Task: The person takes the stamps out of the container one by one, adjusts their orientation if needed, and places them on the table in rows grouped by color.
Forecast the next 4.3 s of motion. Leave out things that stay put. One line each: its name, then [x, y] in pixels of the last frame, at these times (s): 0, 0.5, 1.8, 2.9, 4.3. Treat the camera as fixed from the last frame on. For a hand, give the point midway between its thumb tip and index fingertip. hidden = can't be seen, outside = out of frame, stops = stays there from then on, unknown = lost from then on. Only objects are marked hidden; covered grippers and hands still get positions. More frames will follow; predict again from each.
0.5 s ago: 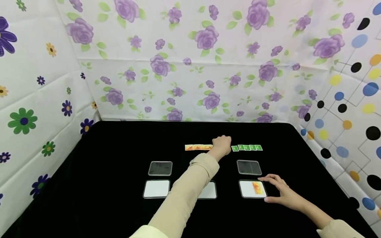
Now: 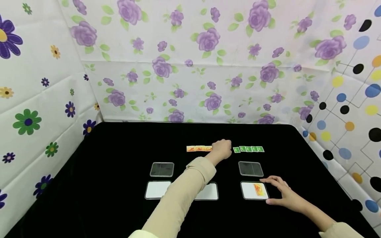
left hand: [226, 149] [231, 158] [255, 187] [257, 189] [254, 183]

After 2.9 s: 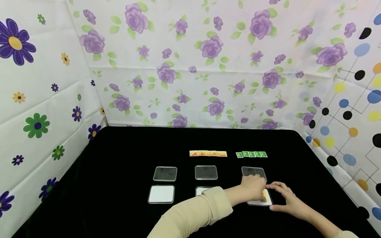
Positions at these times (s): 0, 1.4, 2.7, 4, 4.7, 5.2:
orange and yellow stamp: [264, 195] [261, 196] [251, 185] [227, 164] [201, 156] [186, 153]
left hand: [260, 194] [258, 188] [247, 178] [221, 159] [197, 152] [182, 149]

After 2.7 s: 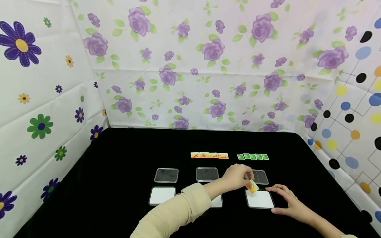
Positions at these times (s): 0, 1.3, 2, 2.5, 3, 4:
orange and yellow stamp: [252, 187] [228, 166] [203, 158] [187, 154] stops
left hand: [249, 180] [223, 160] [199, 153] [183, 150] stops

